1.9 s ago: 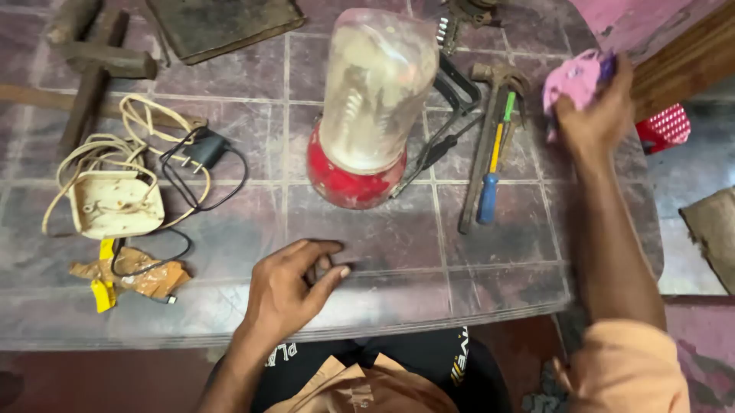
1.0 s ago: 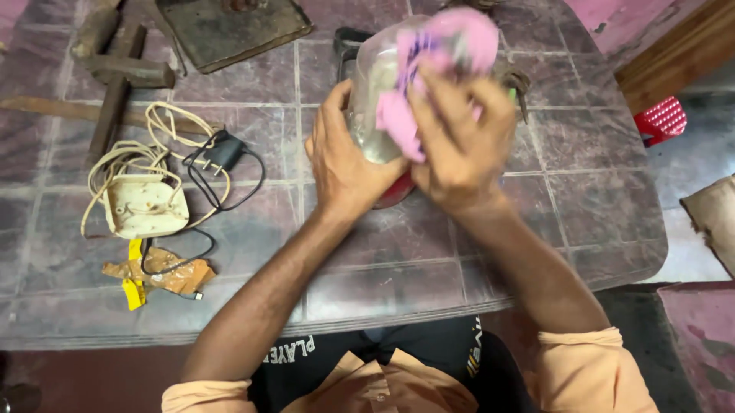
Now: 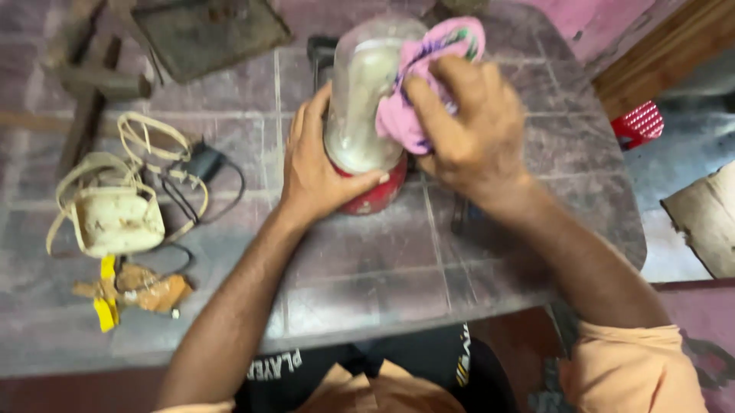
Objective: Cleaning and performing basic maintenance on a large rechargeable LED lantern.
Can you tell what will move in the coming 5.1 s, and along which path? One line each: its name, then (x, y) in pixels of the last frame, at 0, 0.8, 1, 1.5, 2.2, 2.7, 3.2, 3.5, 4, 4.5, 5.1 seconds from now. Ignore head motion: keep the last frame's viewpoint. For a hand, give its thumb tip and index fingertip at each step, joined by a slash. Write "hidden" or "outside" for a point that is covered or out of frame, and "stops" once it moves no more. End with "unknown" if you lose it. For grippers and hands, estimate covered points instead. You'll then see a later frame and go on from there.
red LED lantern with clear cover and black handle: (365, 118) (371, 112) (368, 114) (357, 128) (376, 91) (358, 138) (363, 119) (368, 117) (382, 129) (373, 128) (336, 214)
pink patterned cloth: (419, 83) (391, 159) (424, 101) (388, 53) (360, 118) (387, 79) (333, 88) (338, 161) (401, 150) (419, 117) (352, 203)
left hand: (383, 174)/(329, 85) (381, 166)/(334, 85) (385, 175)/(334, 87) (387, 190)/(333, 85) (376, 173)/(328, 86) (385, 186)/(325, 90) (351, 208)/(331, 107) (343, 199)/(328, 114) (464, 72)/(404, 17) (417, 69)/(369, 31) (397, 307)/(315, 227)
right hand: (402, 119)/(414, 81) (393, 177)/(400, 128) (415, 125)/(440, 71) (381, 109)/(391, 56) (371, 184)/(365, 171) (357, 154)/(349, 131) (330, 175)/(315, 144) (349, 208)/(331, 184) (395, 153)/(433, 103) (423, 123)/(439, 68) (346, 262)/(335, 172)

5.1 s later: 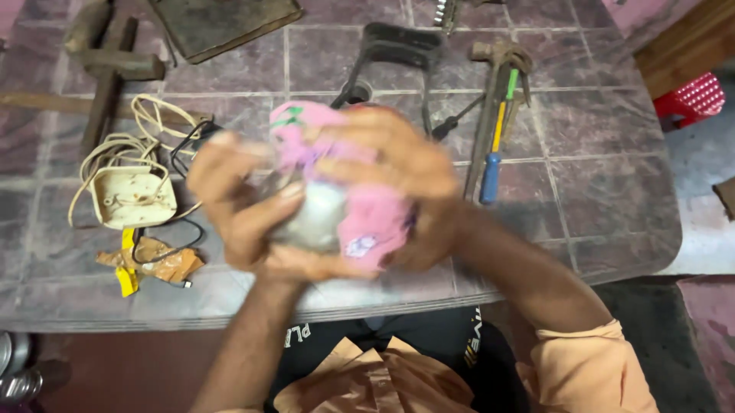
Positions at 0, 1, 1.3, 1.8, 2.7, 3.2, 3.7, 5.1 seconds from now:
red LED lantern with clear cover and black handle: (333, 189) (342, 193) (357, 138) (430, 76) (413, 61) (328, 44) (326, 59) (319, 79)
pink patterned cloth: (345, 178) (305, 170) (360, 156) (532, 50) (486, 116) (395, 72) (419, 66) (399, 131)
left hand: (390, 286)/(302, 202) (311, 261)/(252, 178) (363, 193)/(297, 134) (439, 130)/(394, 1) (431, 80)/outside (323, 29)/outside (305, 58)/(285, 19) (274, 67)/(311, 36)
right hand: (338, 240)/(328, 146) (322, 202)/(267, 168) (346, 201)/(335, 133) (489, 87)/(468, 21) (490, 130)/(491, 90) (370, 117)/(373, 63) (404, 42)/(401, 21) (374, 133)/(398, 80)

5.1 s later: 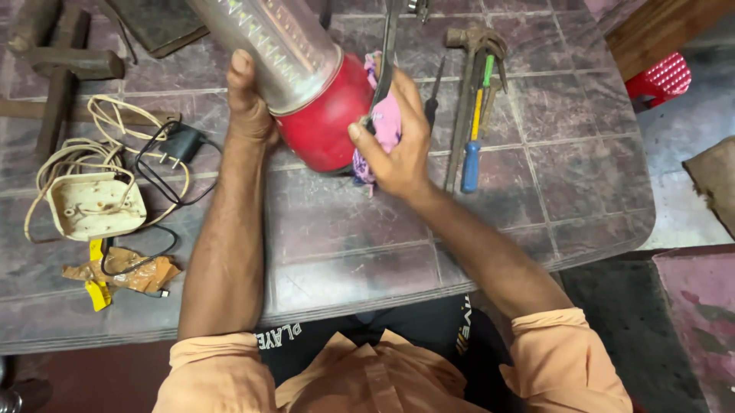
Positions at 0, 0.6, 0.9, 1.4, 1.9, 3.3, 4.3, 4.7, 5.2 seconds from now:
red LED lantern with clear cover and black handle: (293, 71) (313, 77) (342, 86) (367, 78) (369, 82) (317, 79) (322, 79) (323, 77) (318, 45)
pink patterned cloth: (381, 124) (380, 135) (433, 64) (402, 147) (438, 67) (411, 118) (353, 138) (381, 121) (259, 120)
left hand: (242, 60)/(281, 24) (292, 69)/(283, 3) (344, 103)/(316, 13) (375, 113)/(344, 16) (380, 120)/(345, 18) (290, 53)/(266, 7) (301, 88)/(270, 35) (307, 98)/(271, 33) (318, 113)/(303, 58)
right hand: (355, 126)/(377, 69) (349, 132)/(409, 73) (420, 13)/outside (408, 107)/(426, 97) (486, 9)/outside (402, 148)/(429, 92) (347, 179)/(362, 123) (389, 118)/(378, 82) (255, 159)/(257, 61)

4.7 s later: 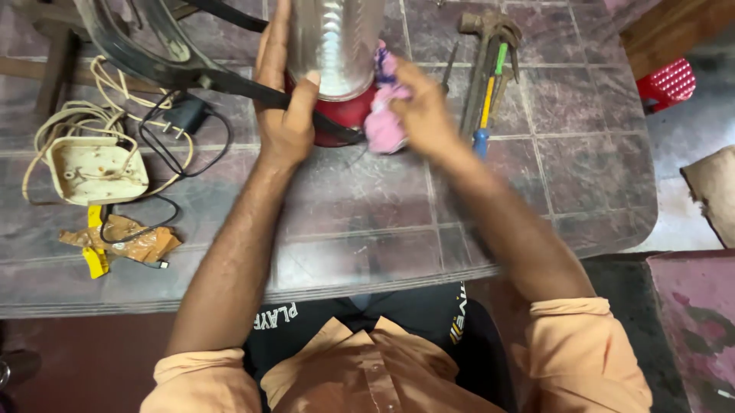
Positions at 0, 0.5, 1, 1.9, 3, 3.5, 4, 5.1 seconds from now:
red LED lantern with clear cover and black handle: (333, 57) (331, 23) (371, 36) (373, 2) (371, 31) (367, 31) outside (377, 38)
pink patterned cloth: (386, 109) (269, 90) (460, 67) (342, 115) (519, 67) (550, 67) (445, 15) (523, 62)
left hand: (315, 78)/(282, 7) (326, 93)/(313, 37) (382, 119)/(358, 86) (309, 77)/(328, 56) (321, 85)/(333, 62) (324, 78)/(336, 54) (341, 88)/(339, 64) (334, 90)/(342, 70)
right hand: (395, 107)/(386, 69) (262, 132)/(272, 27) (430, 73)/(438, 27) (349, 105)/(329, 44) (457, 86)/(494, 37) (520, 88)/(528, 38) (324, 142)/(329, 118) (503, 89)/(549, 72)

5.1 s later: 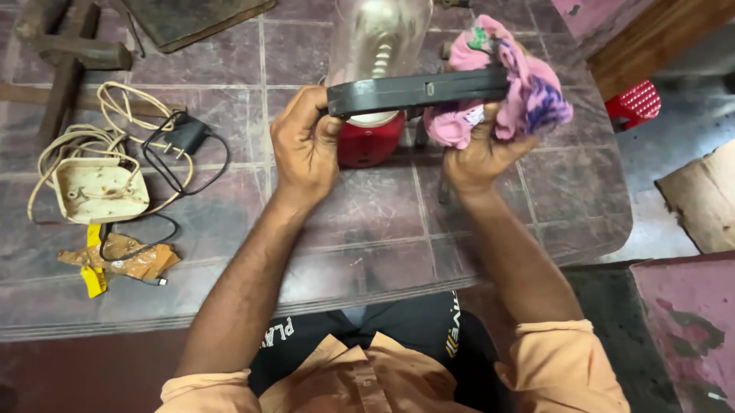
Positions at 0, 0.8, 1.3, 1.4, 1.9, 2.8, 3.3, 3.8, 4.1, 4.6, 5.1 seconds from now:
pink patterned cloth: (500, 92) (422, 169) (403, 172) (401, 176) (428, 166) (400, 198) (434, 184) (444, 151) (400, 171) (339, 189) (479, 234)
left hand: (339, 118)/(342, 102) (408, 184)/(378, 148) (392, 148)/(390, 139) (390, 151)/(389, 142) (367, 136)/(369, 129) (400, 172)/(397, 155) (360, 150)/(331, 139) (349, 119)/(341, 92) (349, 117)/(346, 92) (357, 128)/(349, 93) (358, 117)/(352, 94)
right hand: (484, 115)/(523, 100) (437, 134)/(435, 120) (453, 174)/(481, 137) (430, 189)/(451, 145) (476, 142)/(480, 144) (424, 190)/(409, 176) (453, 184)/(469, 150) (445, 148)/(460, 128) (414, 148)/(421, 136) (343, 170)/(343, 146) (356, 189)/(342, 169)

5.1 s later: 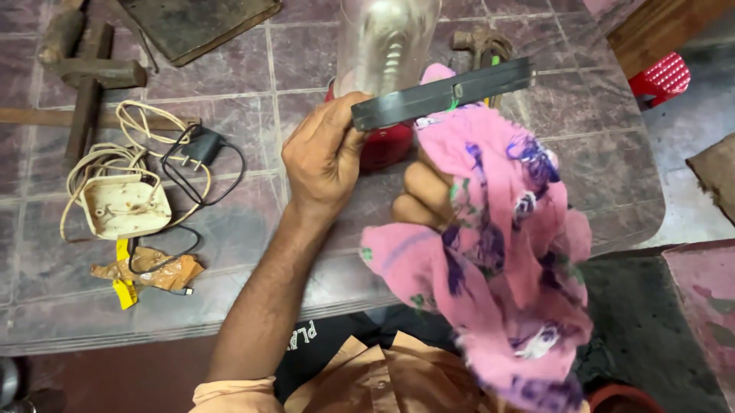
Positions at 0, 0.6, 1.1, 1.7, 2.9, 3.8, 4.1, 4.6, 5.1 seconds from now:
pink patterned cloth: (500, 235) (378, 186) (363, 191) (558, 204) (429, 172) (446, 144) (444, 168) (606, 212) (428, 191)
left hand: (369, 118)/(361, 96) (367, 118)/(362, 95) (367, 121)/(355, 94) (373, 123)/(367, 103) (373, 120)/(367, 102) (385, 125)/(379, 105) (387, 130)/(382, 106) (391, 135)/(380, 110) (392, 135)/(380, 110)
right hand: (370, 194)/(354, 173) (387, 178)/(387, 161) (376, 184)/(378, 168) (364, 167)/(353, 139) (462, 137)/(459, 118) (466, 116)/(470, 92) (471, 135)/(473, 85) (452, 152)/(458, 89) (429, 185)/(444, 109)

